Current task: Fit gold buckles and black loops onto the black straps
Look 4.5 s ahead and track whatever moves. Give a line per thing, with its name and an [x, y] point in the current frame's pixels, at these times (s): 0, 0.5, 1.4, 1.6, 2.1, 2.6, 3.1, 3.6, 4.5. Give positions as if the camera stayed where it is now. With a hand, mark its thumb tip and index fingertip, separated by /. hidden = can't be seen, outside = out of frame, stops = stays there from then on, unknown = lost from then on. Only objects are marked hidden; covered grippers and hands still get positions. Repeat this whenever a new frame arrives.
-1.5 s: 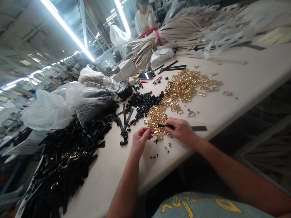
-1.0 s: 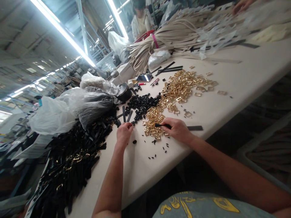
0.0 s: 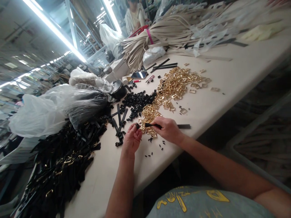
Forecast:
small black loop: [137, 126] [143, 128] [142, 131] [142, 131] [144, 130] [145, 128] [147, 127] [149, 129] hidden
left hand: [137, 126]/[135, 125] [141, 126]/[139, 127] [142, 126]/[142, 126] [142, 125]/[142, 126] [139, 124]/[138, 126] [141, 126]/[140, 126] [146, 128]/[142, 126] [146, 130]/[146, 130] [141, 137]/[140, 135]
right hand: [152, 125]/[152, 127] [149, 128]/[149, 129] [148, 130]/[150, 132] [148, 131]/[151, 132] [148, 131]/[150, 132] [149, 129]/[149, 129] [151, 127]/[150, 128] [149, 131]/[147, 128] [153, 122]/[151, 122]

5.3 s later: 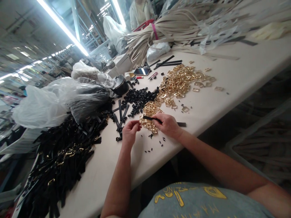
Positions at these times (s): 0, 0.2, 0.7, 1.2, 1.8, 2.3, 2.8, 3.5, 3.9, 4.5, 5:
black strap: [164, 121] [164, 122] [163, 124] [163, 125] [160, 132] [160, 132] [161, 132] [158, 133] [158, 132] [162, 130] [162, 130]
gold buckle: [140, 125] [140, 123] [141, 123] [144, 128] [149, 133] [146, 130] [147, 129] [147, 131] [148, 130] [150, 129] [151, 129]
left hand: [140, 123]/[138, 121] [139, 122]/[137, 122] [139, 122]/[137, 123] [144, 128]/[143, 126] [148, 136]/[149, 136] [144, 130]/[144, 126] [146, 129]/[145, 125] [147, 128]/[145, 126] [149, 128]/[144, 129] [150, 130]/[148, 127] [151, 130]/[149, 128]
right hand: [153, 120]/[151, 120] [153, 121]/[150, 122] [152, 123]/[151, 125] [153, 128]/[152, 130] [152, 135]/[155, 139] [149, 132]/[148, 134] [148, 131]/[148, 134] [150, 134]/[153, 139] [149, 134]/[154, 138] [152, 129]/[159, 133] [151, 130]/[158, 134]

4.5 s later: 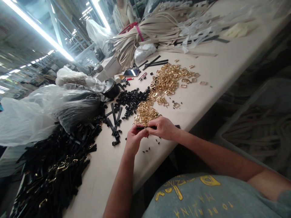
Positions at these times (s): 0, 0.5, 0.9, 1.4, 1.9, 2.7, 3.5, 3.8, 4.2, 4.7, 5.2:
black strap: [156, 128] [157, 128] [152, 127] [151, 127] [152, 126] [152, 123] [141, 115] [138, 115] [138, 115] [134, 118] [135, 118]
gold buckle: [145, 128] [146, 129] [140, 128] [145, 128] [145, 127] [147, 128] [140, 126] [143, 124] [145, 122] hidden hidden
small black loop: hidden hidden hidden hidden hidden hidden hidden hidden [127, 139] [130, 127] [135, 124]
left hand: [146, 129]/[143, 127] [146, 129]/[144, 128] [140, 127]/[138, 127] [143, 127]/[142, 126] [143, 127]/[139, 126] [147, 130]/[144, 130] [143, 126]/[142, 126] [141, 127]/[141, 127] [128, 138]/[126, 138] [130, 126]/[129, 124] [134, 124]/[133, 121]
right hand: [147, 129]/[155, 131] [146, 129]/[153, 133] [151, 129]/[154, 132] [149, 129]/[150, 131] [146, 128]/[150, 129] [148, 125]/[155, 128] [140, 125]/[139, 125] [142, 122]/[141, 124] [143, 123]/[145, 124] [142, 127]/[143, 129] [141, 126]/[143, 128]

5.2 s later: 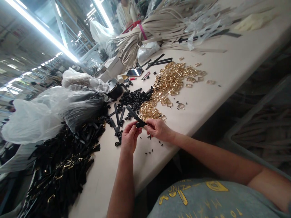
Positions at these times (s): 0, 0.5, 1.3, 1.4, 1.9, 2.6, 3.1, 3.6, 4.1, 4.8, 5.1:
black strap: [138, 119] [137, 119] [137, 123] [137, 122] [137, 122] [143, 122] [141, 123] [142, 120] [142, 120] stops
small black loop: [138, 125] [139, 126] [140, 128] [140, 128] [141, 127] [140, 128] [140, 129] [142, 128] [144, 126] [145, 125] [143, 127]
left hand: [136, 125]/[136, 122] [138, 127]/[136, 125] [139, 128]/[138, 126] [139, 127]/[138, 126] [140, 128]/[139, 126] [139, 127]/[138, 126] [139, 128]/[138, 127] [139, 128]/[139, 126] [142, 128]/[141, 125] [145, 129]/[142, 126] [140, 126]/[140, 127]
right hand: [144, 127]/[146, 129] [145, 127]/[147, 130] [145, 129]/[148, 133] [145, 128]/[148, 132] [145, 127]/[143, 126] [144, 127]/[139, 125] [144, 129]/[141, 128] [145, 127]/[143, 127] [147, 127]/[140, 118] [148, 125]/[142, 114] [147, 127]/[141, 115]

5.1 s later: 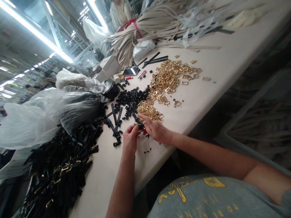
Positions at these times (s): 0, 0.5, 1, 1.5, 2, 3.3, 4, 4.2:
black strap: [139, 122] [131, 122] [132, 120] [133, 121] [135, 124] [127, 122] hidden hidden
right hand: [145, 126]/[138, 115] [142, 128]/[136, 120] [142, 128]/[135, 128] [143, 127]/[138, 127] [147, 127]/[152, 130] [141, 127]/[141, 127] stops

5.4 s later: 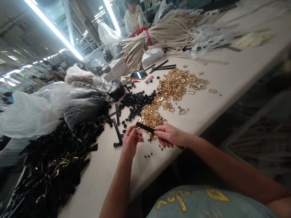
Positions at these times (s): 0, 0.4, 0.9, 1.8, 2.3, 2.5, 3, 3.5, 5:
black strap: [159, 134] [162, 134] [163, 134] [164, 134] [168, 135] [170, 133] [171, 132] [171, 132] [169, 131]
small black loop: [138, 129] [142, 134] [143, 133] [142, 132] [149, 134] [150, 134] hidden hidden hidden
left hand: [137, 128]/[138, 127] [142, 131]/[141, 128] [143, 131]/[143, 127] [139, 131]/[140, 132] [148, 135]/[148, 136] [149, 134]/[149, 138] [148, 134]/[149, 139] [138, 129]/[139, 126] [134, 129]/[132, 130]
right hand: [152, 133]/[152, 138] [154, 137]/[152, 136] [151, 135]/[149, 132] [155, 132]/[156, 133] [156, 132]/[159, 135] [153, 134]/[154, 133] stops

